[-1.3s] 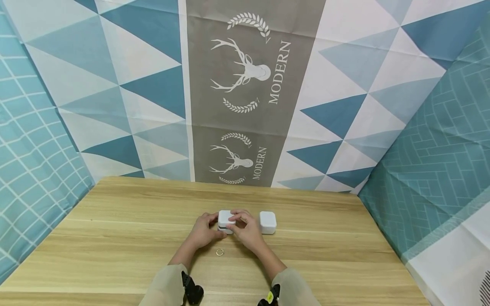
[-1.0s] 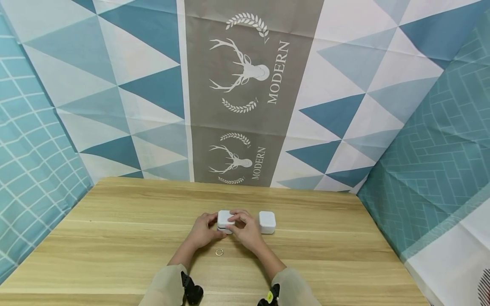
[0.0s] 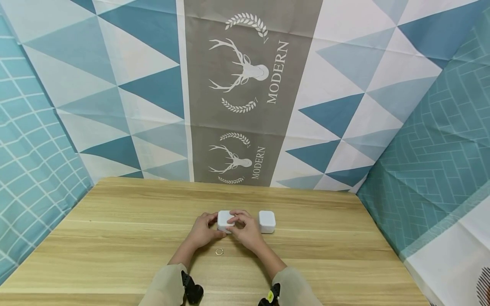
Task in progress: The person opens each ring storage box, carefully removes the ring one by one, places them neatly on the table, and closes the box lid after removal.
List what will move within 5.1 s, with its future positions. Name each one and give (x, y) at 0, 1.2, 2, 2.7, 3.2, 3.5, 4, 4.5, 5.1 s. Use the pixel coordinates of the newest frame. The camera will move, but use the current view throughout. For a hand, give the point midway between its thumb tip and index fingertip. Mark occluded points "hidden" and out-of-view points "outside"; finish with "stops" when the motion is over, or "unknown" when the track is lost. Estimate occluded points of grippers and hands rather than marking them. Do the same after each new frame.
left hand: (218, 226) (217, 226) (214, 217) (233, 222) (251, 225) (255, 227) (260, 226) stops
right hand: (222, 228) (225, 224) (247, 215) (267, 213) (272, 213) (273, 214) (272, 215) (272, 218) (269, 221)

